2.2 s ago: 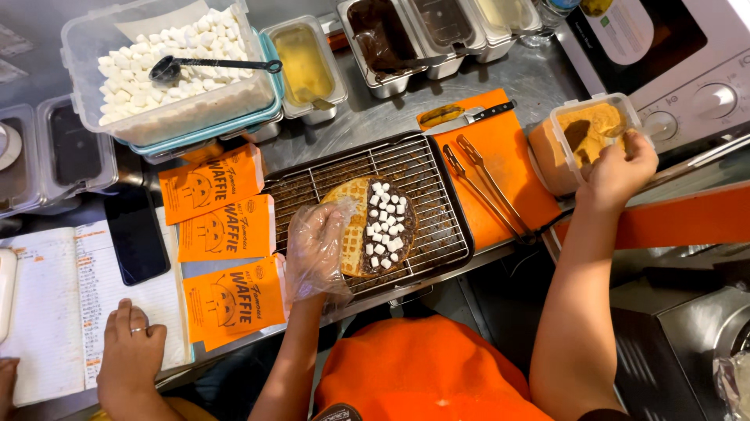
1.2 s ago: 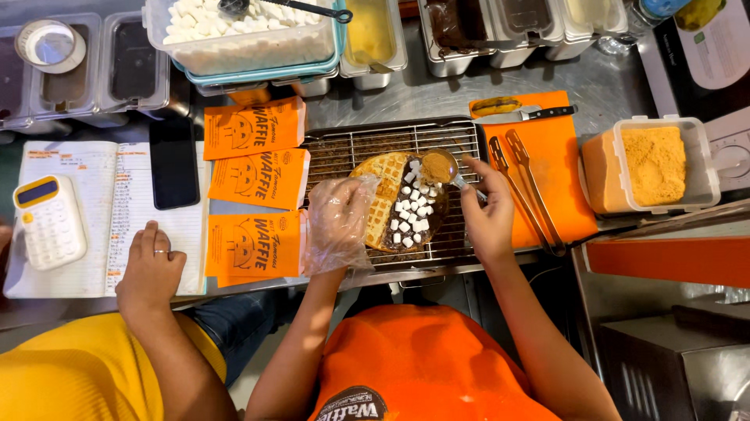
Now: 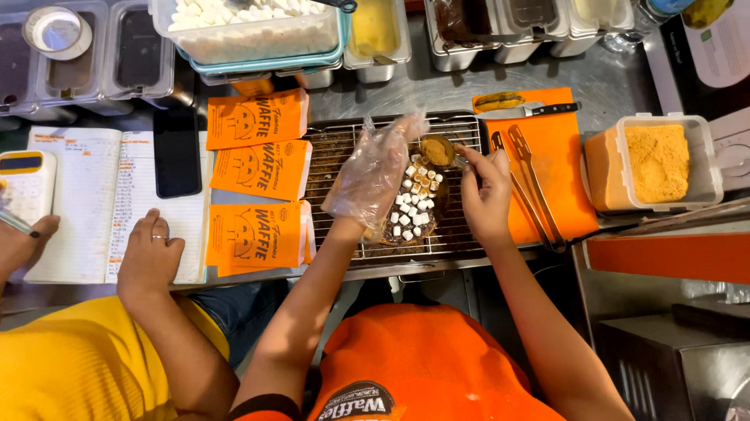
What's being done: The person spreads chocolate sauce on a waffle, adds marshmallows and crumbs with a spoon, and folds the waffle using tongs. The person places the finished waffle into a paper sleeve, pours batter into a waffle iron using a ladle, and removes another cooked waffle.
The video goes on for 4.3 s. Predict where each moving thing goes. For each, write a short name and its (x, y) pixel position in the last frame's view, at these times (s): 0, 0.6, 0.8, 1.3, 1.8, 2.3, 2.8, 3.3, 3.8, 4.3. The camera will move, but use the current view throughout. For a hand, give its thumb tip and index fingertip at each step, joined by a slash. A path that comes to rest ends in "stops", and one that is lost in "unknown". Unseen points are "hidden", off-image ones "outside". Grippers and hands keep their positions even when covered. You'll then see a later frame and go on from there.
metal spoon: (445, 154) (438, 163) (433, 172) (448, 152) (433, 189) (428, 205) (433, 215) (431, 205) (679, 143) (664, 153)
waffle with chocolate and marshmallows: (401, 199) (401, 199) (401, 199) (401, 199) (401, 199) (401, 199) (401, 199) (401, 199) (419, 200) (426, 185)
left hand: (415, 152)/(427, 116) (424, 166)/(420, 117) (401, 146)/(414, 122) (419, 139)/(444, 104) (401, 177)/(404, 134) (412, 214)/(419, 180) (409, 233)/(427, 189) (369, 194)/(335, 178) (413, 203)/(396, 180) (457, 241)/(457, 195)
right hand: (467, 168)/(460, 149) (464, 178)/(454, 154) (463, 185)/(452, 162) (473, 165)/(464, 141) (467, 204)/(454, 179) (460, 220)/(446, 196) (465, 235)/(448, 209) (465, 227)/(450, 200) (681, 184)/(725, 148) (638, 174)/(680, 152)

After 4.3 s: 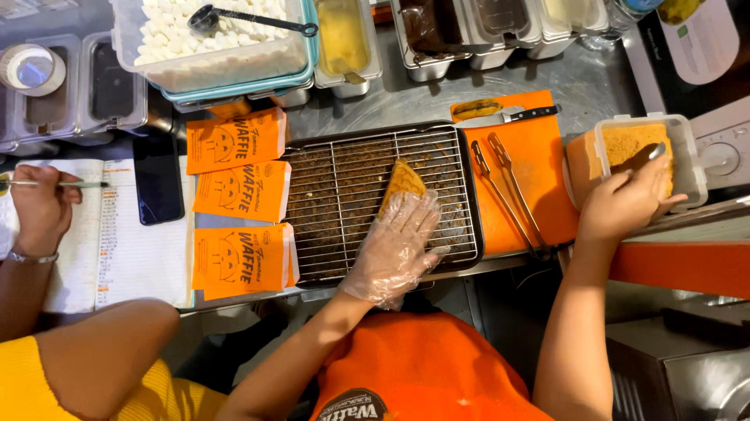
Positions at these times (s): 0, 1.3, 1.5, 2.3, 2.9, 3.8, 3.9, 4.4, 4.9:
metal spoon: (654, 154) (635, 167) stops
waffle with chocolate and marshmallows: (404, 196) (400, 229) (402, 225) (351, 217) (370, 220) (366, 225) (363, 222) (353, 215) (356, 220)
metal tongs: (509, 193) (475, 268) (470, 270) (428, 266) (417, 272) (405, 259) (402, 259) (390, 252) (391, 253)
orange paper sleeve: (244, 258) (244, 258) (244, 258) (244, 258) (244, 258) (244, 258) (244, 258) (244, 258) (189, 275)
left hand: (438, 252)/(437, 206) (413, 222)/(426, 200) (412, 216)/(416, 199) (329, 209)/(331, 214) (349, 219)/(350, 217) (359, 231)/(350, 225) (356, 231)/(349, 222) (347, 225)/(338, 217) (263, 260)/(248, 257)
right hand: (625, 177)/(666, 153) (490, 299)/(486, 281) (485, 300)/(480, 283) (435, 302)/(439, 287) (424, 309)/(423, 296) (431, 282)/(434, 259) (427, 279)/(417, 266) (412, 270)/(403, 272) (415, 265)/(408, 265)

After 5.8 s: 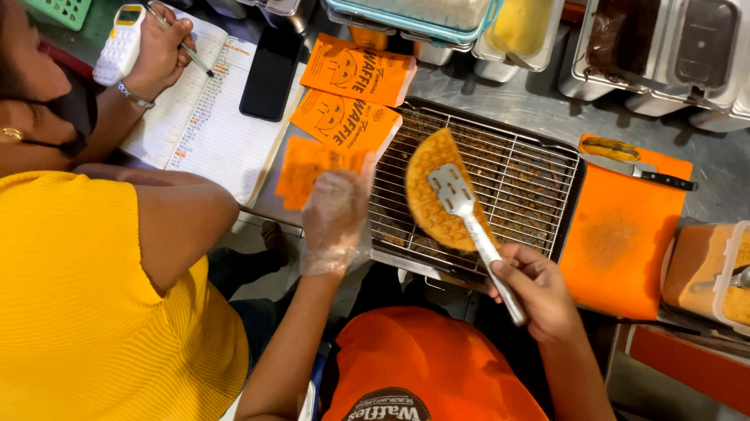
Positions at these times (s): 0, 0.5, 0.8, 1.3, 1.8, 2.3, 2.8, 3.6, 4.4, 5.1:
waffle with chocolate and marshmallows: (442, 192) (444, 237) (447, 236) (445, 220) (438, 198) (388, 172) (393, 212) stops
metal tongs: (478, 237) (485, 263) (479, 249) (479, 232) (471, 235) (493, 204) (504, 196) (525, 194) stops
orange paper sleeve: (325, 173) (368, 159) (393, 143) (384, 153) (367, 178) (324, 167) (327, 197) stops
left hand: (376, 178)/(358, 182) (404, 194)/(400, 190) (412, 199)/(413, 190) (407, 199)/(399, 197) (431, 206)/(424, 205) (374, 179)/(357, 165) (527, 202)/(536, 188) (587, 381)/(584, 410) (484, 359)/(488, 366) (459, 346)/(464, 325)
right hand: (499, 263)/(492, 260) (519, 287)/(514, 280) (504, 266)/(505, 268) (501, 246)/(500, 247) (454, 221)/(460, 229) (521, 221)/(521, 213) (518, 213)/(537, 194) outside (523, 388)/(523, 384) (476, 322)/(480, 316)

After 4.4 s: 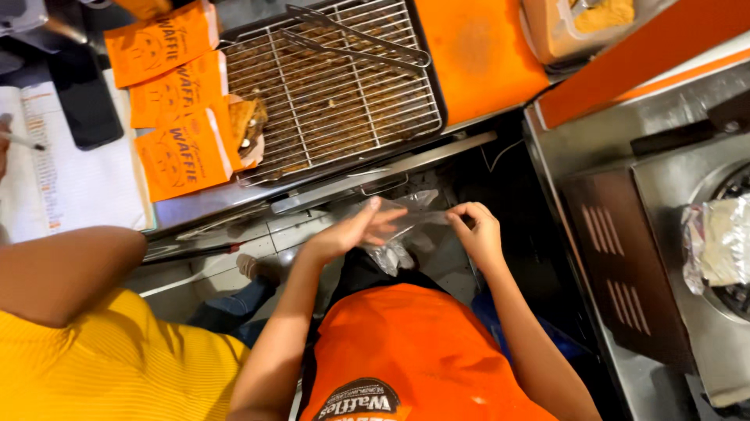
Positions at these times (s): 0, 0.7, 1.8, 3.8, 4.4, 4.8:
left hand: (374, 199)/(403, 213) (383, 218)/(378, 199) (483, 294)/(481, 272) (582, 410)/(578, 401) (390, 235)/(386, 235) (346, 262)/(357, 232)
right hand: (446, 212)/(446, 210) (394, 194)/(399, 189) outside unknown

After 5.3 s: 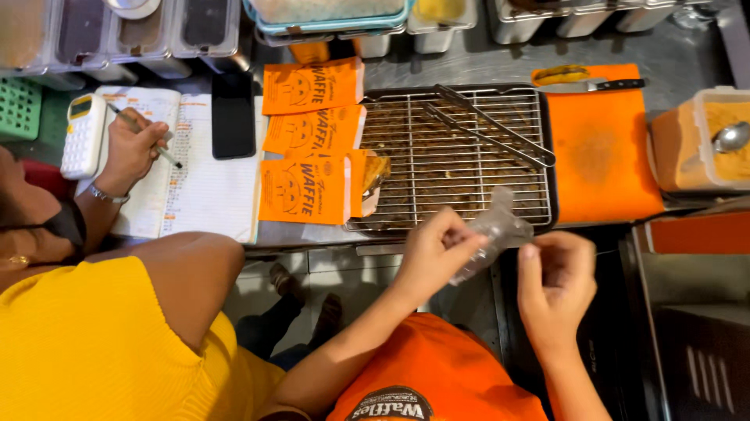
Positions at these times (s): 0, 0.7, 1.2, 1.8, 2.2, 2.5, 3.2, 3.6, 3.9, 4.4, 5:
metal tongs: (490, 127) (490, 127) (490, 127) (471, 132) (729, 335) outside outside outside outside outside outside
left hand: (483, 241)/(467, 239) (478, 234)/(488, 219) (430, 153)/(469, 142) (382, 93)/(431, 83) (551, 169)/(591, 196) outside outside outside outside outside outside
right hand: (521, 247)/(535, 237) (503, 227)/(521, 216) (459, 206)/(459, 194) (476, 141)/(476, 122) (695, 406)/(732, 378) outside outside outside outside outside outside

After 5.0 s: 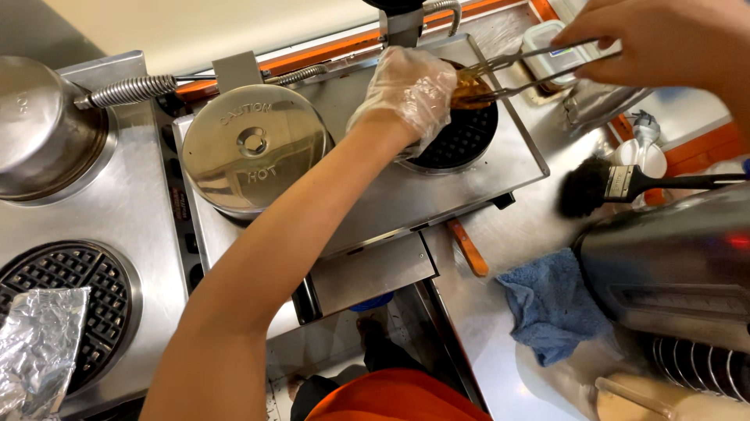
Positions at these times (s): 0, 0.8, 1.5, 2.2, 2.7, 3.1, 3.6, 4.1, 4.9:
metal tongs: (533, 70) (493, 113) (458, 6) outside outside outside outside hidden hidden
plain round waffle: (459, 89) (443, 103) outside outside outside outside outside hidden hidden
aluminum foil packet: (41, 349) (41, 349) (41, 349) (41, 349) (41, 349) (41, 349) outside (240, 416) (516, 81)
left hand: (427, 92)/(428, 86) (391, 93)/(408, 86) outside outside outside outside outside outside (303, 335)/(306, 314)
right hand: (583, 69)/(563, 42) (494, 129)/(482, 105) (496, 71)/(498, 60) outside outside outside (11, 365)/outside (278, 414)/(248, 369) (521, 87)/(514, 99)

